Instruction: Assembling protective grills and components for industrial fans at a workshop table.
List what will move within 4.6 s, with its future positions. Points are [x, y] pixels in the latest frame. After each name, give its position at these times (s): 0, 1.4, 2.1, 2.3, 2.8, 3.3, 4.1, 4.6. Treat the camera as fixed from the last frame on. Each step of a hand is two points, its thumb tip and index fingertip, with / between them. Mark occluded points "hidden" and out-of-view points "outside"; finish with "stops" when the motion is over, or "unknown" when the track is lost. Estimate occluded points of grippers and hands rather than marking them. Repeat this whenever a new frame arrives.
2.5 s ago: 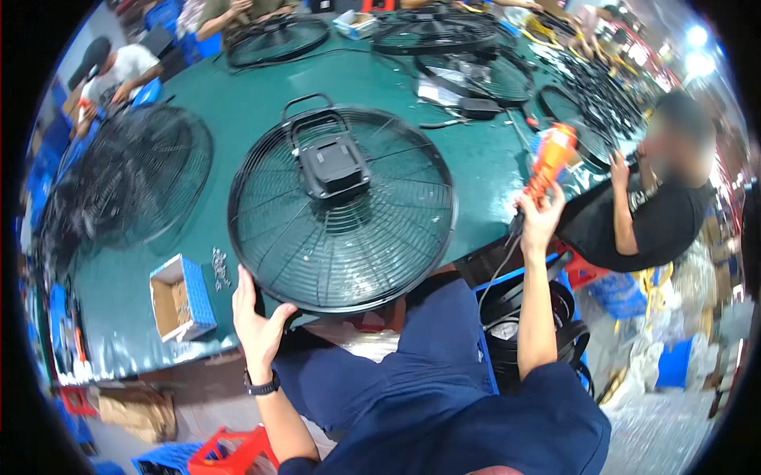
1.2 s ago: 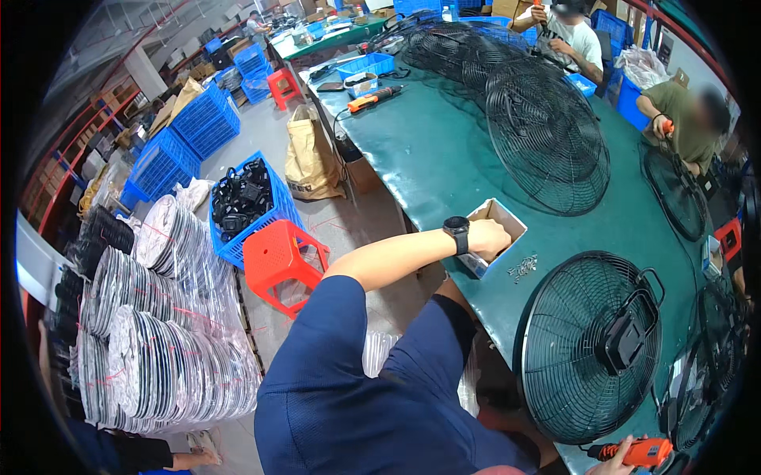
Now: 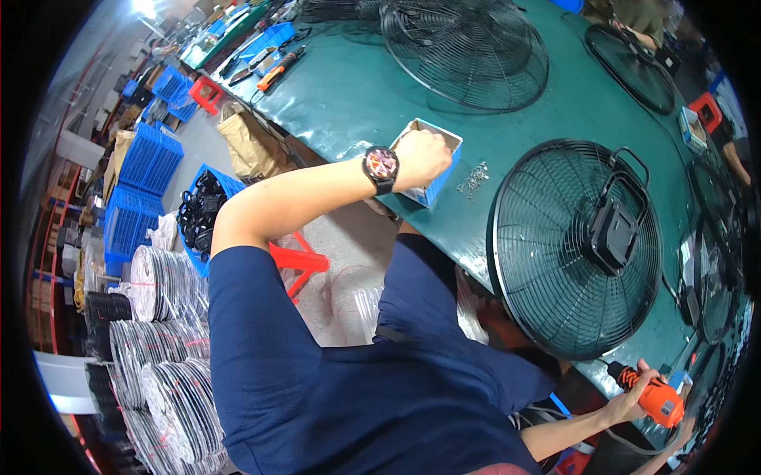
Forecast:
orange electric screwdriver: [649, 395] [642, 399] [626, 420] [644, 411] [629, 427] [619, 436] [575, 453] [579, 446]
left hand: [436, 161]/[431, 158] [438, 284]/[451, 285] [483, 327]/[492, 332] [483, 316]/[492, 321] [466, 244]/[470, 250] [468, 244]/[475, 247] [515, 338]/[514, 352] [516, 347]/[518, 360]
right hand: [650, 372]/[659, 373] [641, 369]/[651, 374] [634, 392]/[643, 401] [646, 382]/[654, 387] [639, 400]/[646, 407] [634, 416]/[639, 423] [563, 455]/[601, 448] [567, 446]/[605, 437]

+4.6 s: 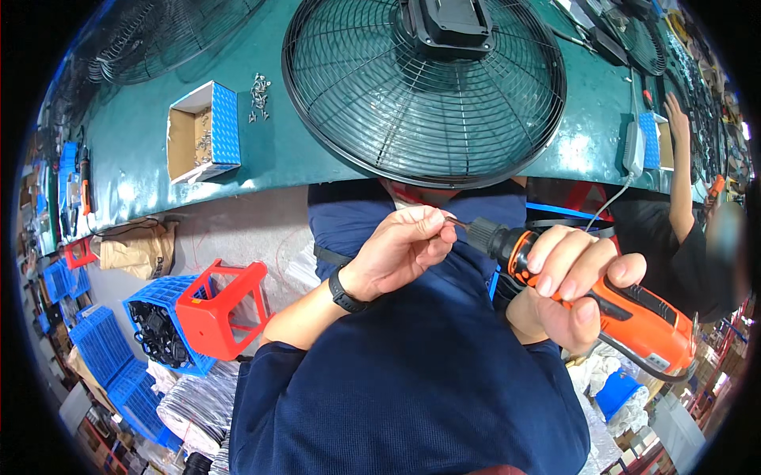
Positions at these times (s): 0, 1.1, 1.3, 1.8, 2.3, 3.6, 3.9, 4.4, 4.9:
orange electric screwdriver: [601, 300] [591, 275] [589, 260] [584, 200] [579, 150] [584, 219] [599, 238] [585, 217] [581, 227]
small silver screw: [445, 216] [455, 208] [459, 198] [456, 188] hidden hidden [454, 189] stops
left hand: [436, 212]/[452, 223] [448, 204]/[464, 209] [452, 198]/[465, 206] [452, 190]/[465, 207] [440, 203]/[436, 171] [442, 205]/[439, 156] [454, 205]/[453, 167] stops
right hand: [583, 308]/[630, 268] [578, 283]/[619, 241] [564, 258]/[605, 217] [541, 191]/[569, 138] [516, 145]/[537, 96] [534, 213]/[580, 169] [570, 246]/[616, 195] [559, 226]/[587, 171] [534, 225]/[577, 180]

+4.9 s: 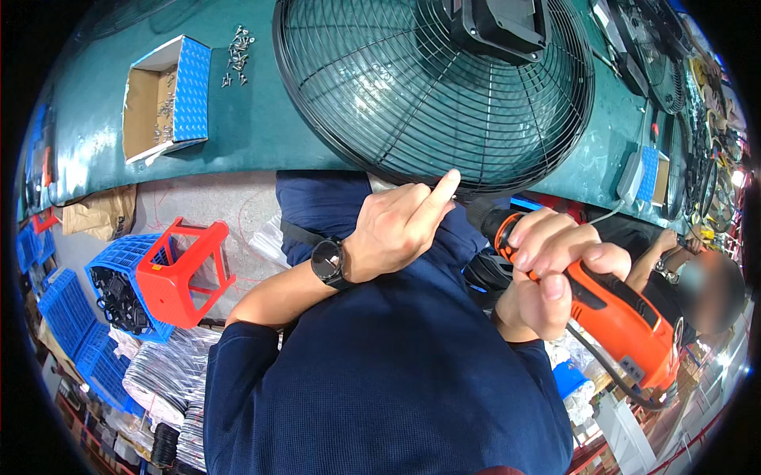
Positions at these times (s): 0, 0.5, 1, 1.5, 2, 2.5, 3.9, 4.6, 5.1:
orange electric screwdriver: [591, 302] [579, 307] [621, 199] [582, 148] [566, 180] [570, 178] [572, 181] [579, 162] [587, 138]
black fan grill assembly with motor and handle: [434, 75] [432, 78] [442, 56] [448, 46] [445, 47] [466, 51] [466, 51] [452, 52] [442, 58]
small silver screw: [453, 196] [451, 194] [450, 192] [437, 188] [359, 168] hidden hidden [331, 135] [302, 112]
left hand: [443, 207]/[458, 173] [440, 209]/[456, 177] [358, 171]/[323, 124] [310, 112]/[309, 106] [266, 39]/[256, 26] unknown
right hand: [545, 281]/[603, 255] [507, 278]/[561, 257] [613, 187]/[618, 159] [568, 142]/[571, 138] [549, 180]/[554, 157] [559, 178]/[556, 153] [560, 180]/[556, 156] [563, 156]/[567, 140] [575, 130]/[573, 121]

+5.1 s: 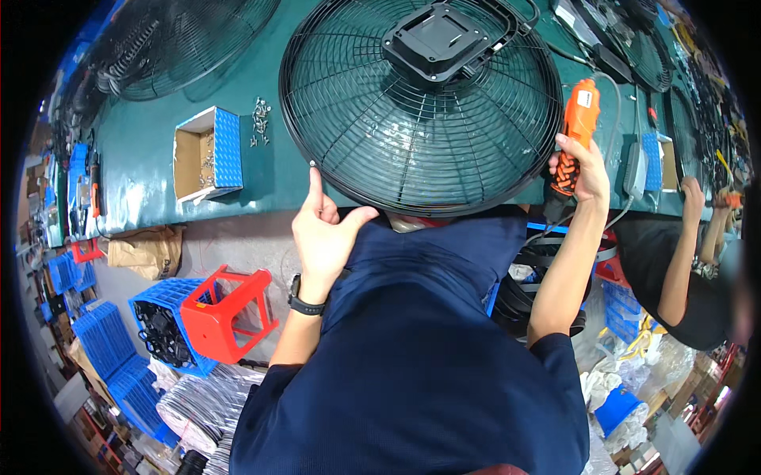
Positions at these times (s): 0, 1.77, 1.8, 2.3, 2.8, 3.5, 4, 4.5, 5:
orange electric screwdriver: [574, 140] [571, 166] [571, 167] [628, 286] [588, 319] [572, 303] [558, 304] [551, 304] [526, 275]
black fan grill assembly with motor and handle: [421, 101] [434, 86] [434, 86] [432, 96] stops
small silver screw: [313, 163] [315, 131] stops
small silver screw: hidden hidden hidden hidden hidden [434, 228] [440, 231] [447, 207] [452, 208]
left hand: [369, 212]/[312, 171] [370, 184]/[319, 139] [367, 183]/[318, 139] [394, 212]/[407, 214] [408, 219]/[424, 220] [413, 223]/[430, 232] [418, 222]/[431, 237] [428, 210]/[437, 220] [428, 206]/[434, 220]
right hand: [559, 136]/[559, 128] [553, 167]/[559, 165] [552, 167]/[558, 165] [617, 289]/[642, 253] [567, 333]/[621, 288] [546, 321]/[599, 273] [531, 319]/[583, 268] [509, 293]/[568, 261] [471, 266]/[517, 233]

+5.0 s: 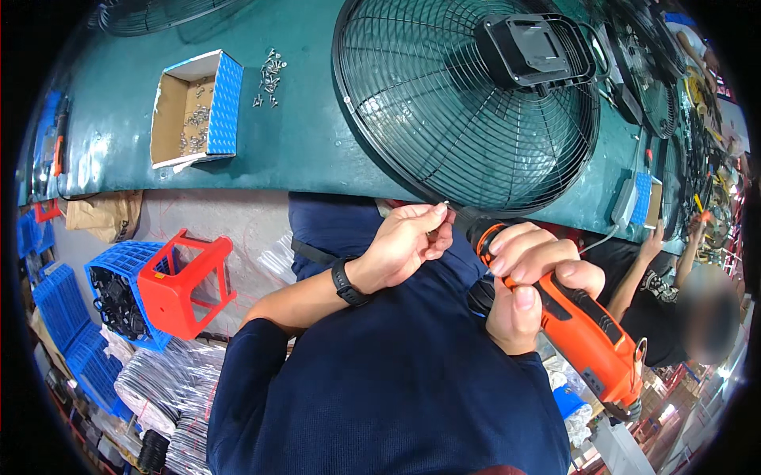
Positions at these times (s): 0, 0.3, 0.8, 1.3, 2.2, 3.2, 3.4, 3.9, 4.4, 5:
orange electric screwdriver: [568, 309] [573, 289] [580, 278] [611, 204] [566, 235] [601, 330] [599, 330] [593, 333] [600, 291] [595, 295]
small silver screw: [347, 100] [347, 100] [347, 100] [347, 100] [356, 30] [356, 32] [356, 32] [356, 32] [356, 32] hidden
small silver screw: [447, 203] [447, 206] [444, 200] [437, 194] [355, 145] stops
small silver screw: hidden hidden hidden hidden hidden [456, 241] [458, 240] [470, 232] [470, 215] [478, 221]
left hand: [442, 206]/[446, 221] [433, 210]/[446, 218] [429, 214]/[444, 213] [347, 167]/[351, 140] [318, 106]/[317, 77] [449, 227]/[461, 247] [450, 225]/[465, 242] [464, 227]/[478, 233] [465, 216]/[473, 230] [433, 265]/[420, 263]
right hand: [512, 290]/[570, 273] [504, 273]/[558, 252] [533, 249]/[577, 227] [614, 193]/[611, 172] [551, 232]/[561, 202] [589, 341]/[619, 310] [587, 340]/[618, 310] [577, 335]/[609, 310] [580, 284]/[612, 256] [546, 285]/[586, 261]

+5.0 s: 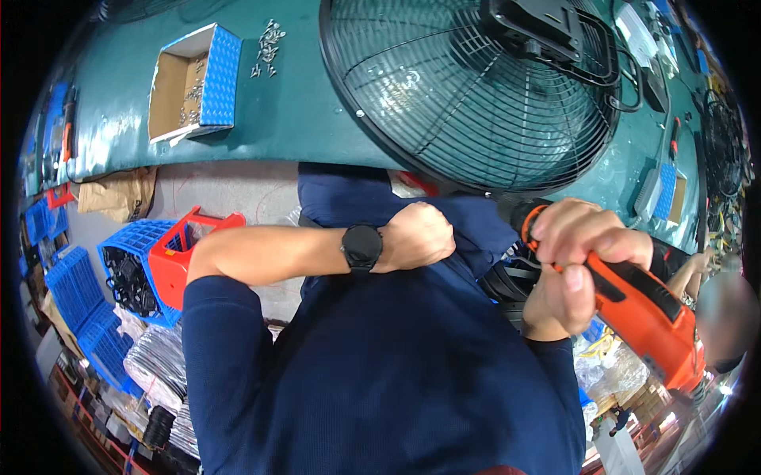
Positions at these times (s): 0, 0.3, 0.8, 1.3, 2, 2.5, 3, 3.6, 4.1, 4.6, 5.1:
orange electric screwdriver: [618, 291] [620, 284] [623, 290] [570, 256] [606, 198] [664, 223] [665, 293] [649, 270] [634, 270] [627, 295] [627, 296]
left hand: [444, 245]/[430, 243] [423, 240]/[422, 241] [428, 248]/[425, 247] [413, 248]/[408, 251] [442, 249]/[422, 240] [438, 228]/[409, 218] [451, 221]/[425, 212] [482, 211]/[469, 208] [507, 245]/[512, 245] [503, 259]/[508, 256] [533, 277]/[535, 276]
right hand: [563, 274]/[611, 249] [572, 274]/[614, 244] [564, 275]/[615, 241] [502, 229]/[526, 216] [543, 184]/[572, 166] [687, 259]/[673, 169] [673, 316]/[674, 262] [665, 267]/[659, 259] [646, 265]/[638, 254] [638, 293]/[634, 283] [646, 298]/[642, 285]

